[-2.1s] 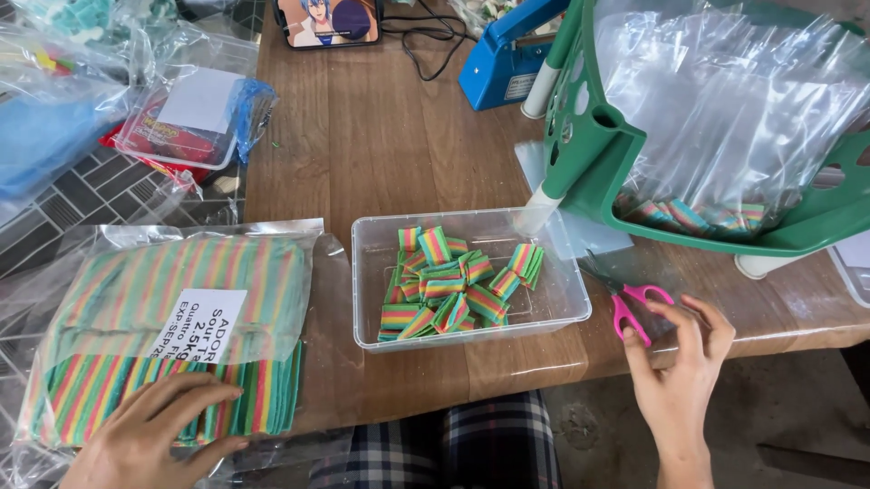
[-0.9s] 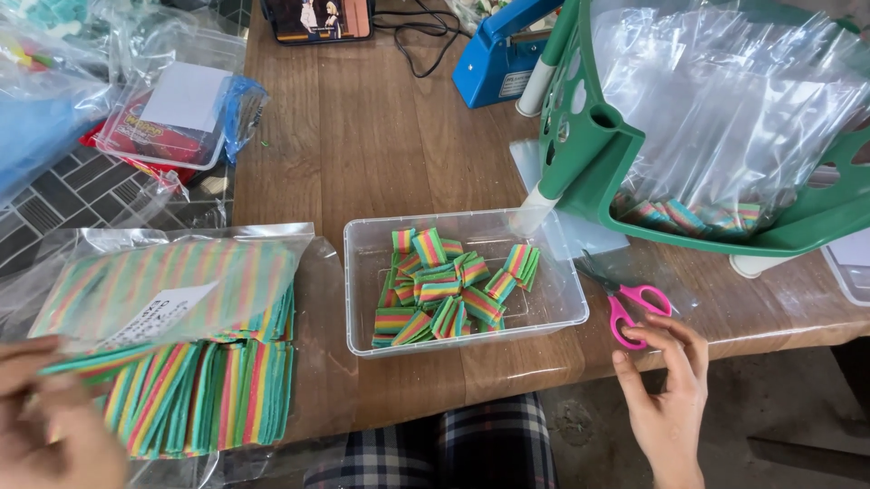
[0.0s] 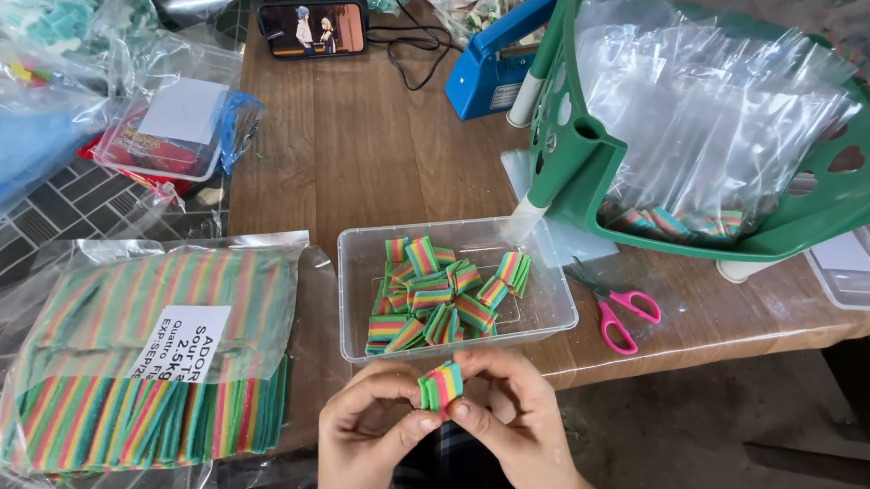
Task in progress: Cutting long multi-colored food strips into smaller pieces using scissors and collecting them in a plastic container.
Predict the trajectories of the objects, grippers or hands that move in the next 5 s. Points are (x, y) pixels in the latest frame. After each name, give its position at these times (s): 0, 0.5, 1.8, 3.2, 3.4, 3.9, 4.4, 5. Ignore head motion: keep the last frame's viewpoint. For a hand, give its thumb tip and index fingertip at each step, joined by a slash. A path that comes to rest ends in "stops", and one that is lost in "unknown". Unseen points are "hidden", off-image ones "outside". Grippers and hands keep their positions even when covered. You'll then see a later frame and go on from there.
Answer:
rainbow candy strip: (439, 387) (464, 408) (404, 367) (459, 404) (465, 416) (475, 424) (471, 434) (503, 421)
left hand: (439, 421)/(427, 399) (458, 422)/(441, 410) (392, 367)/(394, 364) (452, 405)/(455, 394) (458, 409)/(456, 398) (470, 427)/(471, 418) (470, 424)/(470, 418) (471, 433)/(487, 417)
right hand: (459, 404)/(464, 367) (463, 414)/(466, 380) outside (478, 417)/(482, 413) (476, 443)/(485, 437) (478, 433)/(484, 430) (484, 424)/(477, 397) (542, 403)/(540, 393)

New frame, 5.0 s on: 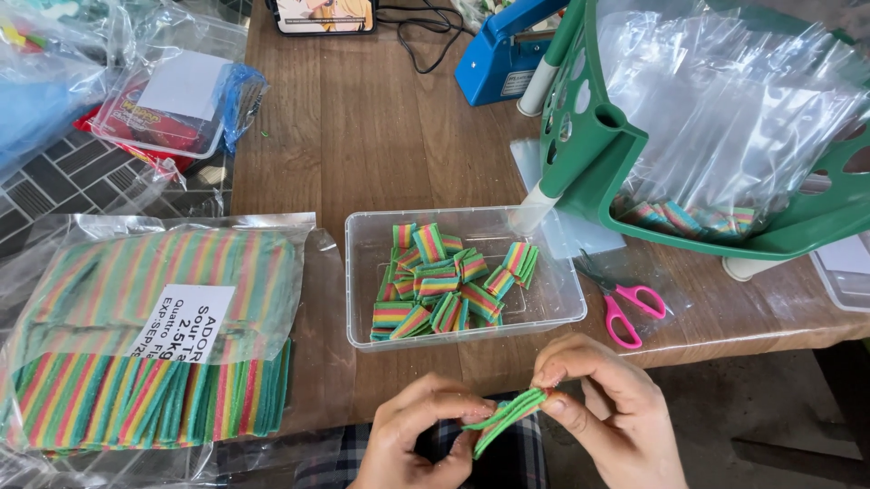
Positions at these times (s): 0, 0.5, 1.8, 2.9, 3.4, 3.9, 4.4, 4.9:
pink-handled scissors: (617, 297) (617, 297) (617, 297) (617, 297) (661, 331) (554, 403) stops
rainbow candy strip: (506, 414) (521, 434) (514, 403) (480, 344) (453, 313) (498, 347) (507, 352) (506, 357)
left hand: (472, 424)/(490, 409) (486, 466)/(480, 419) (504, 424)/(495, 401) (473, 373)/(493, 332) (437, 344)/(465, 300) (471, 369)/(517, 338) (490, 375)/(532, 343) (482, 385)/(529, 345)
right hand: (548, 398)/(545, 387) (564, 415)/(556, 401) (550, 390)/(551, 375) (628, 319)/(638, 290) (648, 350)/(668, 325) (555, 456)/(542, 404) (546, 452)/(556, 399) (551, 456)/(571, 407)

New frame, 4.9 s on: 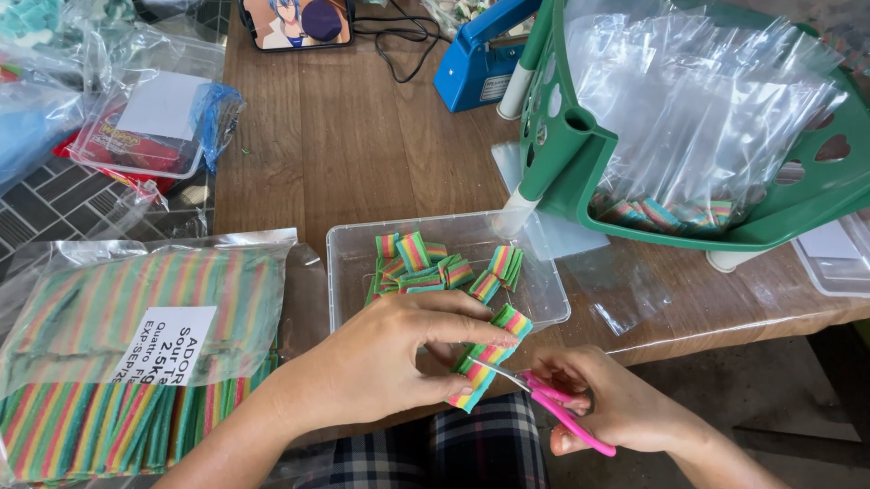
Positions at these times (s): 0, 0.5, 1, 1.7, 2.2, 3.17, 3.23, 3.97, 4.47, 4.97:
pink-handled scissors: (540, 394) (536, 382) (604, 326) (596, 292) stops
rainbow candy strip: hidden hidden hidden hidden hidden (68, 394) (68, 389) (436, 383) (448, 406) (456, 397)
left hand: (467, 386)/(511, 345) (466, 381)/(516, 337) (395, 284)/(435, 264) (198, 485)/(217, 401) (146, 481)/(136, 433) (55, 387)/(53, 385) (53, 377)/(52, 375) (427, 399)/(406, 344) (420, 390)/(422, 386) (430, 399)/(421, 387)
right hand: (544, 453)/(561, 403) (532, 425)/(581, 399) (614, 355)/(614, 337) (595, 313)/(612, 293) (571, 344)/(577, 322) (570, 351)/(571, 331) (570, 351)/(569, 332) (447, 393)/(457, 363) (472, 418)/(469, 401) (481, 418)/(489, 398)

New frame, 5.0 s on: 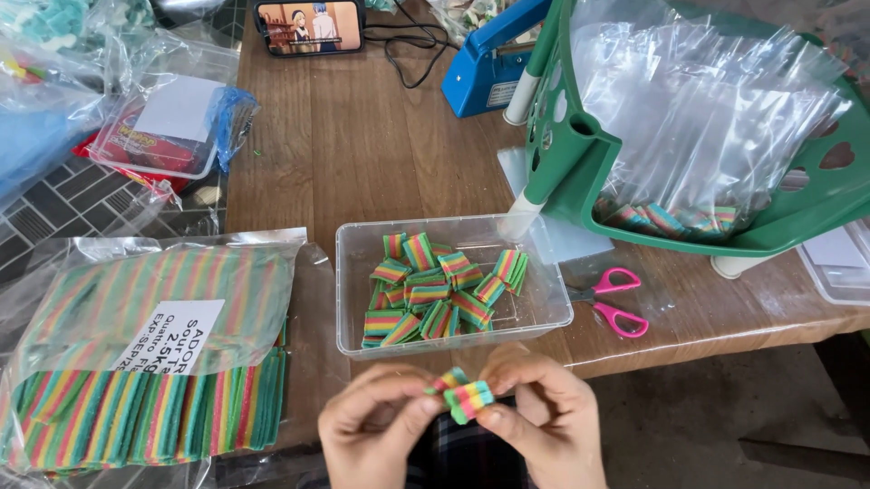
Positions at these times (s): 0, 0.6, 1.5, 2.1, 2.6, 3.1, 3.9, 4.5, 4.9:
rainbow candy strip: (462, 395) (470, 408) (467, 423) (477, 399) (481, 393) (482, 385) (469, 363) (434, 323) (458, 329)
left hand: (437, 398)/(428, 386) (466, 430)/(454, 408) (460, 424)/(453, 423) (467, 415)/(447, 384) (483, 437)/(443, 394) (509, 404)/(469, 343) (469, 399)/(484, 355) (419, 351)/(460, 300) (430, 348)/(496, 319)
right hand: (487, 415)/(495, 397) (484, 412)/(491, 392) (481, 430)/(485, 422) (487, 398)/(491, 384) (502, 389)/(517, 373) (499, 389)/(517, 379) (562, 327)/(559, 299) (648, 350)/(651, 305) (625, 328)/(627, 284)

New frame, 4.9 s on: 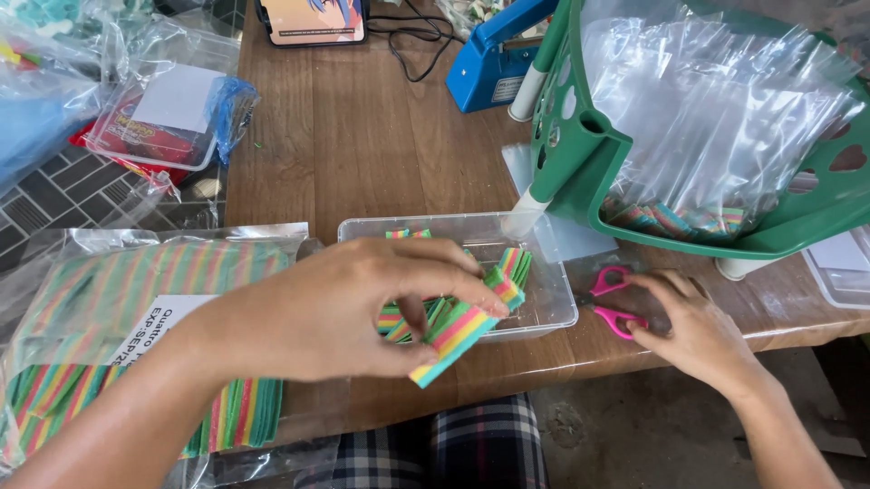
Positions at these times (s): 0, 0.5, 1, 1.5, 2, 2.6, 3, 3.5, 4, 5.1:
pink-handled scissors: (605, 299) (619, 304) (625, 356) (513, 390) (508, 381) (511, 382) (506, 379) (515, 369) (630, 360) (616, 297)
rainbow candy strip: (462, 330) (433, 281) (436, 292) (470, 342) (470, 332) (471, 333) (471, 336) (473, 345) hidden hidden
left hand: (433, 349)/(502, 320) (406, 303)/(465, 275) (406, 317)/(469, 283) (440, 361)/(506, 334) (443, 350)/(500, 332) (445, 350)/(503, 328) (449, 348)/(503, 335) (467, 348)/(520, 335) (411, 291)/(430, 276) (158, 462)/(156, 413)
right hand: (627, 328)/(630, 283) (640, 319)/(652, 293) (593, 398)/(616, 345) (488, 434)/(511, 403) (491, 421)/(519, 399) (501, 429)/(516, 402) (487, 418)/(527, 401) (495, 404)/(537, 406) (644, 369)/(635, 365) (573, 368)/(570, 350)

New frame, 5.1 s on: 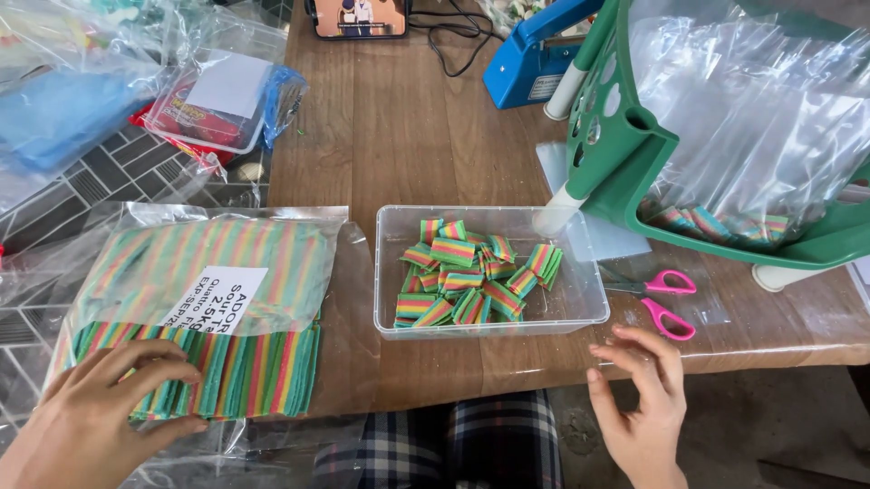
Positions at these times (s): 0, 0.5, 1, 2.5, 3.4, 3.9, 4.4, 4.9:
rainbow candy strip: hidden (170, 373) (259, 360) (490, 397) (493, 403) (491, 391) (496, 378) (507, 375)
left hand: (196, 426)/(196, 379) (157, 377)/(155, 362) (203, 361)/(196, 335) (481, 417)/(474, 395) (478, 419)/(481, 394) (483, 390)/(476, 351) (513, 394)/(499, 319) (515, 421)/(471, 334)
right hand: (598, 366)/(597, 347) (590, 371)/(585, 357) (504, 409)/(499, 393) (506, 397)/(508, 391) (505, 409)/(518, 401) (500, 379)/(500, 369) (509, 370)/(518, 363) (533, 362)/(535, 349)

